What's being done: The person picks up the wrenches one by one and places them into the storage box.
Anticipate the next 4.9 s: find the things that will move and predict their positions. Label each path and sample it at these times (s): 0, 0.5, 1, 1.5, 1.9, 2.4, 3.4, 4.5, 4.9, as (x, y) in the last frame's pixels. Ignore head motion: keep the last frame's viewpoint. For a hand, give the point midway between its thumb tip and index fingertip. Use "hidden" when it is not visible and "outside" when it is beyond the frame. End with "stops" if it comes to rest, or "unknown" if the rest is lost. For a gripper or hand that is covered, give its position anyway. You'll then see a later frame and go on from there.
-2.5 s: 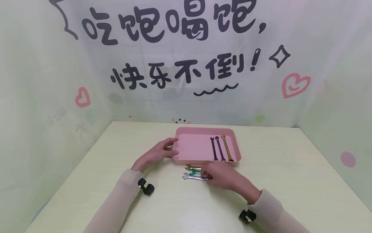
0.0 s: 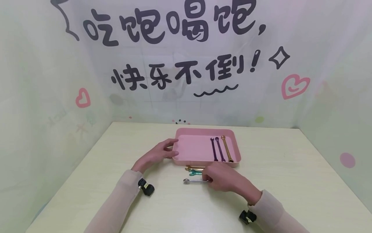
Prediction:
silver wrench: (202, 182) (202, 173) (203, 150) (206, 134) (208, 132) (208, 131) (207, 135) (206, 145) (207, 149)
right hand: (203, 182) (201, 176) (202, 156) (201, 138) (202, 136) (202, 134) (201, 136) (202, 141) (203, 143)

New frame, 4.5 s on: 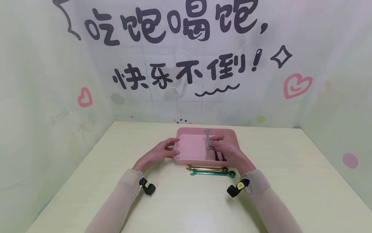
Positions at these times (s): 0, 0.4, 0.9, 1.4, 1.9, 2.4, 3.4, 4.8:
right hand: (203, 140) (204, 143) (202, 147) (201, 151) (202, 151) (202, 150) (194, 150) (205, 174)

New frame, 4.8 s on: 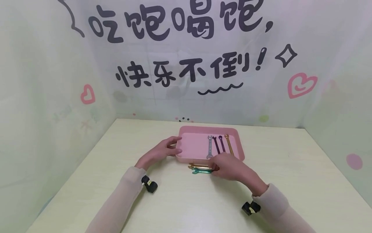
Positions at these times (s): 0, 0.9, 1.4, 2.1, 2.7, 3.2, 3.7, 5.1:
green wrench: (213, 172) (214, 176) (214, 178) (214, 179) (215, 178) (214, 178) (212, 172) (209, 139)
right hand: (207, 173) (206, 176) (208, 179) (209, 181) (209, 179) (209, 178) (205, 174) (201, 140)

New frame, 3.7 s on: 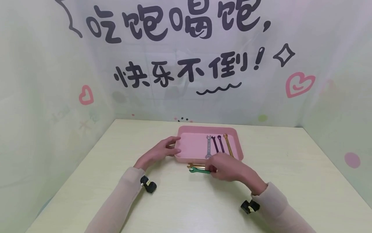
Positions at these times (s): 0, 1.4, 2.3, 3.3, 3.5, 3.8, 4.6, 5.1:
green wrench: (210, 172) (207, 139) (204, 128) (201, 139) (201, 139) (201, 141) (203, 145) (203, 145)
right hand: (204, 174) (199, 139) (198, 126) (195, 135) (195, 136) (195, 139) (197, 143) (198, 144)

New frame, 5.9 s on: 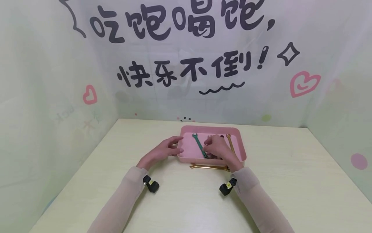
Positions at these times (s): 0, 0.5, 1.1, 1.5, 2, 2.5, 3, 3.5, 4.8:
gold wrench: (210, 167) (210, 167) (210, 167) (210, 167) (210, 167) (210, 168) (210, 172) (212, 177) (209, 180)
right hand: (197, 147) (196, 152) (199, 147) (201, 150) (207, 172) (208, 174) (207, 177) (208, 179) (206, 180)

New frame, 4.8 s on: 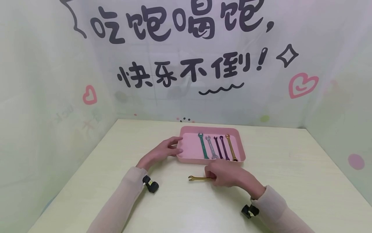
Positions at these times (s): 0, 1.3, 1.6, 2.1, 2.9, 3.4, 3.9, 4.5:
gold wrench: (209, 179) (203, 143) (200, 135) (198, 126) (196, 138) (196, 144) stops
right hand: (206, 180) (198, 146) (194, 137) (191, 126) (190, 137) (192, 141) (190, 144) (190, 145)

